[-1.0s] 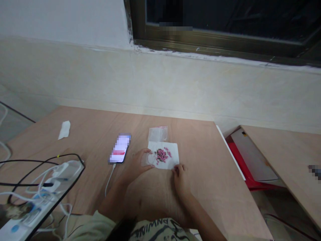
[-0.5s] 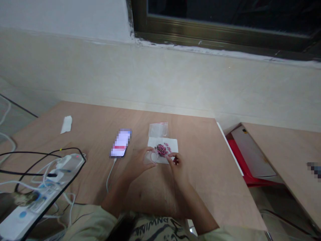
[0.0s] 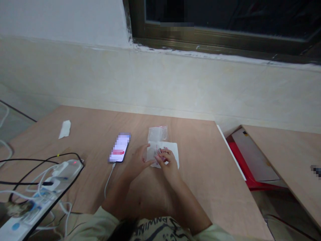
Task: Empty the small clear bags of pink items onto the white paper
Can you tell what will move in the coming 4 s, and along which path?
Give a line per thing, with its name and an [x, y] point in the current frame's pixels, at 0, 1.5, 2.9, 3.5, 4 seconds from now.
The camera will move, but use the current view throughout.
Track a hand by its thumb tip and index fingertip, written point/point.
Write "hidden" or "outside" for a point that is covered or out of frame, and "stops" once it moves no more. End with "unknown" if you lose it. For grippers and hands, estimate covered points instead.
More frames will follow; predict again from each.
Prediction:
small clear zip bag: [152, 156] [145, 160] [143, 162] [142, 159] [148, 159]
left hand: [152, 159]/[149, 147] [147, 159]/[148, 155] [143, 159]/[144, 157] [142, 155]/[144, 154] unknown
right hand: [157, 157]/[156, 158] [162, 153]/[161, 155] [165, 155]/[164, 154] [165, 159]/[164, 159] [156, 156]/[154, 155]

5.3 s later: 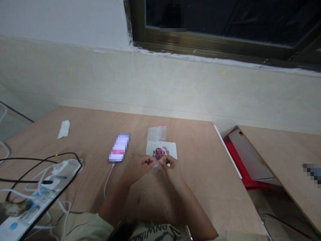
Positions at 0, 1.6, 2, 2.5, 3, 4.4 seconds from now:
small clear zip bag: [157, 166] [196, 156] stops
small clear zip bag: hidden hidden [156, 132] [158, 132] [161, 133] [149, 168]
left hand: [154, 163]/[155, 165] [142, 159]/[143, 164] [141, 161]/[143, 165] [141, 161]/[143, 166] [140, 158]/[142, 161] [143, 173]/[150, 161]
right hand: [159, 159]/[160, 163] [200, 156]/[199, 156] [157, 136]/[162, 134] [166, 133]/[164, 133] [174, 135]/[170, 134] [151, 172]/[153, 177]

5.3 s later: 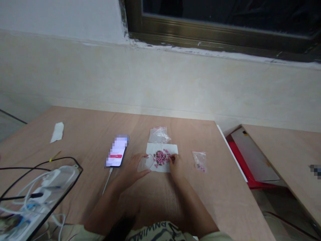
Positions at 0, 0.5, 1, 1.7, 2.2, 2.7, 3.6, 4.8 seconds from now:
small clear zip bag: [146, 163] [152, 167] [142, 167] [140, 166] [143, 169] [142, 168] [139, 168] [138, 161]
left hand: [148, 169]/[148, 157] [153, 171]/[153, 159] [143, 164]/[143, 161] [141, 162]/[142, 159] [145, 166]/[146, 163] unknown
right hand: [170, 158]/[170, 159] [151, 167]/[151, 165] [165, 158]/[164, 157] [169, 156]/[169, 157] [163, 158]/[163, 158] [164, 153]/[163, 151] [165, 153]/[165, 153] [137, 193]/[134, 188]

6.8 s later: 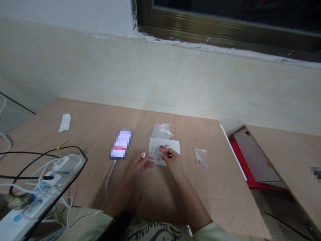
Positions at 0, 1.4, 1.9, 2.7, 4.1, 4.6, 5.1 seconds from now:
small clear zip bag: [149, 160] [148, 158] [151, 154] [146, 159] [157, 157] [159, 158] [160, 165]
left hand: [150, 157]/[150, 154] [149, 156]/[149, 153] [149, 150]/[151, 147] [144, 158]/[145, 152] [148, 157]/[149, 150] [153, 153]/[155, 154] [155, 159]/[156, 162]
right hand: [160, 152]/[160, 152] [159, 151]/[158, 153] [166, 144]/[164, 144] [169, 154]/[170, 154] [164, 154]/[162, 155] [165, 153]/[165, 156] [163, 157]/[163, 160]

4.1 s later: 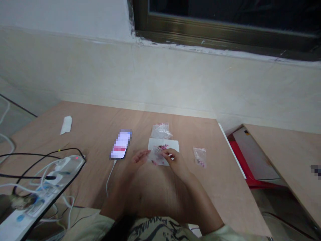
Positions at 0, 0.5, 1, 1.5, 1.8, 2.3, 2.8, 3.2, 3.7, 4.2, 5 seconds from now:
small clear zip bag: [156, 157] [158, 158] [159, 164] [159, 157] [157, 151] [160, 153] [157, 154] [152, 170] [150, 172] [149, 167] [154, 164]
left hand: [148, 156]/[148, 150] [152, 152]/[154, 154] [154, 158]/[156, 161] [155, 151]/[155, 155] [146, 144]/[149, 148] [146, 165]/[148, 168] [142, 156]/[145, 157] [148, 169]/[148, 171] [152, 173]/[148, 177] [145, 163]/[142, 166] [149, 166]/[145, 169]
right hand: [163, 154]/[161, 154] [164, 152]/[164, 156] [161, 156]/[162, 159] [162, 148]/[161, 152] [162, 150]/[162, 157] [166, 154]/[163, 157] [163, 154]/[161, 159] [156, 166]/[157, 172] [152, 168]/[153, 174] [155, 167]/[158, 173] [164, 163]/[162, 162]

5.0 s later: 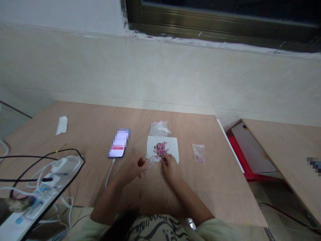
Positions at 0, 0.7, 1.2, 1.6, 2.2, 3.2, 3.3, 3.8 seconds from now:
small clear zip bag: [152, 162] [152, 162] [151, 162] [154, 166] [156, 158] [160, 157] [160, 156] [173, 156]
left hand: [147, 164]/[143, 167] [151, 160]/[148, 165] [148, 160]/[145, 166] [147, 156]/[147, 162] [150, 154]/[149, 158] [156, 153]/[156, 157] [155, 152]/[155, 156] [148, 148]/[150, 152]
right hand: [163, 161]/[161, 160] [154, 158]/[153, 160] [156, 161]/[155, 152] [158, 159]/[160, 160] [163, 152]/[163, 155] [162, 153]/[162, 155] [164, 151]/[164, 154] [178, 154]/[177, 160]

